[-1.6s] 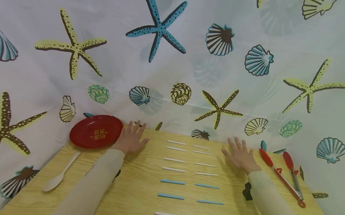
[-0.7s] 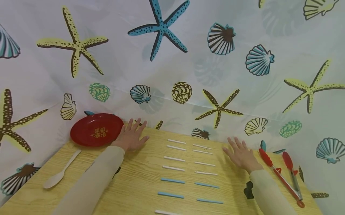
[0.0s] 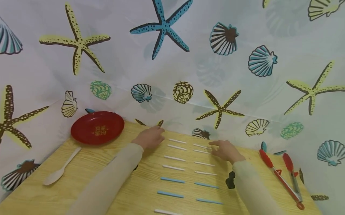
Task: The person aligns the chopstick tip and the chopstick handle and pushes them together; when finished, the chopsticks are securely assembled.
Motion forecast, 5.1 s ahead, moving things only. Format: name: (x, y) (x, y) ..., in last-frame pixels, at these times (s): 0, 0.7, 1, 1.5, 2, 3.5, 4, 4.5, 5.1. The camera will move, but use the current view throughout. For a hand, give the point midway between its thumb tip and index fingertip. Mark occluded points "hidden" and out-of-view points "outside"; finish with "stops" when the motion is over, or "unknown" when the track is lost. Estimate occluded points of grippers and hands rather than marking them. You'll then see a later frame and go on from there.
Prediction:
white chopstick handle: (177, 141) (177, 141) (177, 141) (178, 141) (178, 142) (167, 140) (175, 159) stops
white chopstick tip: (202, 146) (202, 146) (199, 146) (199, 145) (198, 145) (211, 143) (198, 161) (197, 163) (196, 163)
left hand: (157, 131) (166, 135) (165, 137) (166, 139) (166, 138) (157, 138) (162, 155) (167, 157) (167, 157)
right hand: (198, 144) (189, 141) (187, 141) (187, 142) (187, 142) (197, 147) (186, 156) (186, 159) (186, 159)

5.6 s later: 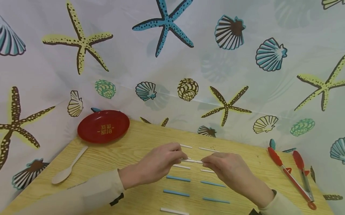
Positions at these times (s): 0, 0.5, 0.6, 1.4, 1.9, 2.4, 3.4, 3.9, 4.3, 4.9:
white chopstick handle: (182, 159) (180, 160) (179, 160) (177, 163) (172, 159) (145, 162) (119, 167) (119, 166) (122, 163) (122, 163)
white chopstick tip: (202, 162) (200, 162) (199, 162) (195, 159) (190, 142) (159, 140) (132, 146) stops
left hand: (173, 156) (172, 153) (172, 153) (174, 159) (164, 156) (144, 149) (122, 152) (121, 153) (127, 144) (160, 139)
right hand: (191, 158) (189, 159) (189, 159) (189, 156) (185, 140) (192, 138) (192, 144) stops

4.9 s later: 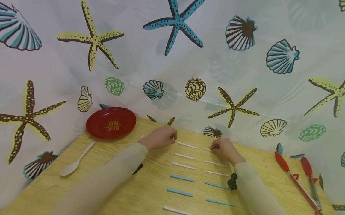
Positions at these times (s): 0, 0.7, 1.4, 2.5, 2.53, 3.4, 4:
white chopstick handle: (187, 145) (190, 146) (191, 143) (191, 149) (191, 150) (192, 151) (194, 150)
left hand: (166, 138) (180, 140) (180, 138) (182, 146) (182, 146) (184, 148) (186, 147)

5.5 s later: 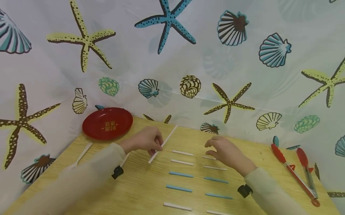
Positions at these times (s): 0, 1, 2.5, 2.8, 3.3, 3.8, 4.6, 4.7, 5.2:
white chopstick handle: (156, 154) (128, 162) stops
white chopstick tip: (170, 135) (139, 144) stops
white chopstick handle: (183, 153) (183, 153) (183, 153) (183, 153) (184, 154) (185, 155) (183, 148) (183, 147) (187, 143)
white chopstick tip: (211, 158) (211, 158) (211, 158) (211, 158) (209, 158) (210, 159) (210, 153) (211, 151) (209, 145)
left hand: (154, 145) (131, 149) (137, 146) (155, 145) (172, 148) (173, 150) (173, 144) (173, 143) (178, 140)
right hand: (194, 146) (196, 153) (196, 154) (197, 154) (197, 154) (197, 154) (197, 148) (197, 147) (195, 142)

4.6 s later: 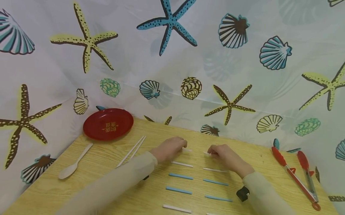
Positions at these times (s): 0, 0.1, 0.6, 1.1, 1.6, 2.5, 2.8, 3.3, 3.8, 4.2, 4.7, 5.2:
white chopstick handle: (184, 149) (184, 148) (188, 144) (191, 146) (190, 146) (190, 147) (187, 153) (176, 156) (146, 159) (137, 164) (133, 164) (135, 160)
white chopstick tip: (211, 154) (212, 152) (209, 146) (209, 147) (208, 146) (204, 147) (201, 150) (193, 141) (158, 140) (148, 147) (144, 144) (144, 144)
left hand: (173, 145) (173, 144) (178, 141) (181, 143) (180, 143) (176, 143) (178, 150) (172, 149) (146, 146) (137, 151) (134, 150) (137, 147)
right hand: (197, 150) (198, 149) (195, 144) (194, 145) (195, 144) (192, 146) (190, 148) (188, 144) (197, 160) (198, 164) stops

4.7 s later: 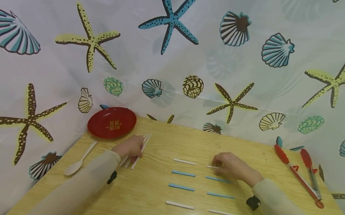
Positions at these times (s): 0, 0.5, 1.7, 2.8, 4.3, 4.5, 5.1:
white chopstick handle: (184, 161) (184, 161) (186, 161) (190, 141) (195, 143) (195, 147) (195, 151)
white chopstick tip: (215, 167) (215, 167) (212, 164) (214, 143) (211, 144) (210, 146) (209, 147)
left hand: (137, 148) (140, 145) (175, 156) (180, 139) (183, 139) (183, 144) (185, 147)
right hand: (200, 162) (201, 162) (200, 160) (200, 141) (199, 143) (198, 145) (196, 145)

